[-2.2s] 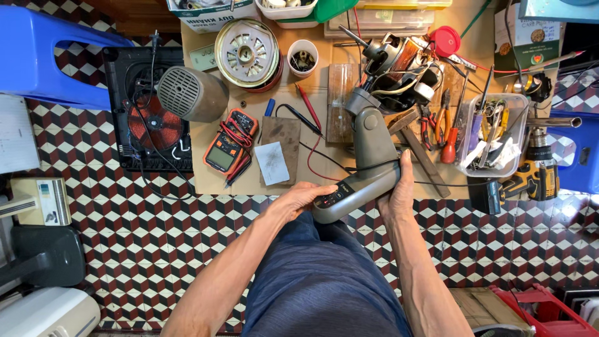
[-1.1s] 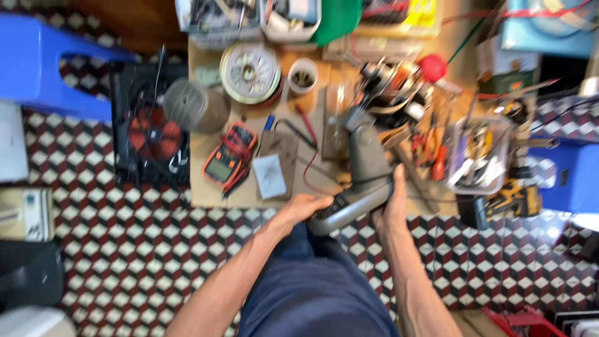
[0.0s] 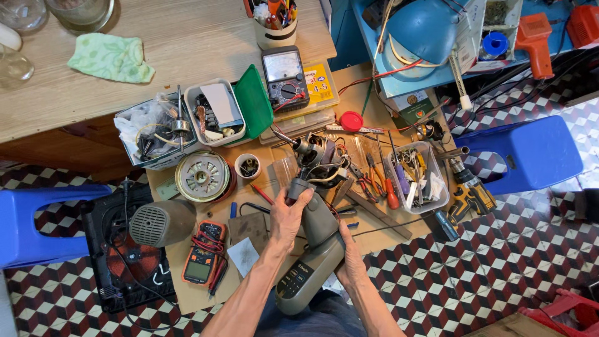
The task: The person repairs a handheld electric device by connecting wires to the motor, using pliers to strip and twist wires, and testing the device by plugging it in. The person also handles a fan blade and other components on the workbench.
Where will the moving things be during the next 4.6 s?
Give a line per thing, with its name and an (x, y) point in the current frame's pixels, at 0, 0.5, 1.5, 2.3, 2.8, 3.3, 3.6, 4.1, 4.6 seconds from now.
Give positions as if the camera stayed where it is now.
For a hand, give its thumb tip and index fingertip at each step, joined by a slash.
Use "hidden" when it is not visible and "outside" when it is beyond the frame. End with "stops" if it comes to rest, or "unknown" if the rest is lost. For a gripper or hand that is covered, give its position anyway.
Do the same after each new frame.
grey fan stand with exposed motor: (316, 215) (314, 218) (355, 216) (349, 213) (349, 211) (349, 213) (333, 203) (331, 199) (339, 203)
left hand: (311, 191)/(305, 190) (320, 195)/(306, 196) (342, 191)/(331, 204) (343, 195)/(326, 206) (346, 198)/(330, 208) (347, 205)/(332, 213) (339, 197)/(326, 206) (345, 194)/(332, 202) (355, 197)/(338, 207)
right hand: (344, 224)/(328, 221) (337, 222)/(321, 224) (401, 317)/(386, 311) (364, 233)/(370, 206) (470, 66)/(464, 65) (408, 120)/(401, 118) (347, 174)/(339, 164) (350, 171)/(339, 163) (348, 176)/(338, 172)

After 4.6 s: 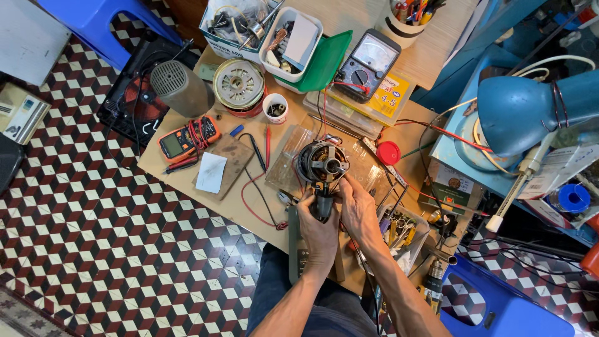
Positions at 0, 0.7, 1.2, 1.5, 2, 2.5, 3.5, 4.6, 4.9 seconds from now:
grey fan stand with exposed motor: (318, 197) (330, 204) (307, 206) stops
cream power cord: hidden hidden hidden (580, 36) (580, 36) (530, 44) (588, 34) (418, 170) (349, 204)
left hand: (335, 205)/(314, 199) (350, 206)/(316, 182) (457, 64)/(453, 23) (507, 39)/(522, 14) (501, 48)/(502, 34) (481, 56)/(482, 44) (453, 55)/(450, 37) (261, 148)/(271, 129) (206, 211)/(217, 201)
right hand: (344, 181)/(342, 174) (429, 210)/(420, 204) outside outside (583, 48)/(586, 47) (529, 63)/(524, 58) outside/(593, 36) (441, 192)/(454, 194) (368, 223)/(387, 205)

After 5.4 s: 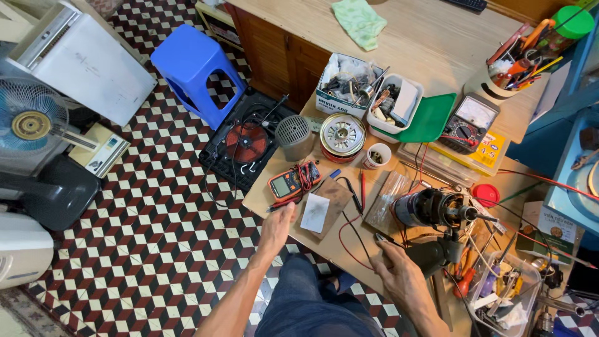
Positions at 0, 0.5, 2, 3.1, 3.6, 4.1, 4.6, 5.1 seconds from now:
round grey slotted motor plate: (342, 134) (342, 134) (339, 137) (401, 186) (428, 212) (491, 264) (473, 251) (351, 171)
left hand: (292, 204)/(294, 209) (293, 158)/(278, 117) (338, 148)/(339, 134) (360, 168)/(358, 157) (402, 221)/(408, 219) (459, 272)/(463, 268) (449, 272)/(453, 265) (346, 192)/(350, 188)
right hand: (373, 262)/(380, 244) (358, 265)/(372, 252) (335, 258)/(352, 254) (395, 218)/(391, 216) (409, 243)/(404, 237) (486, 290)/(494, 281) (466, 276)/(472, 267) (366, 187)/(366, 185)

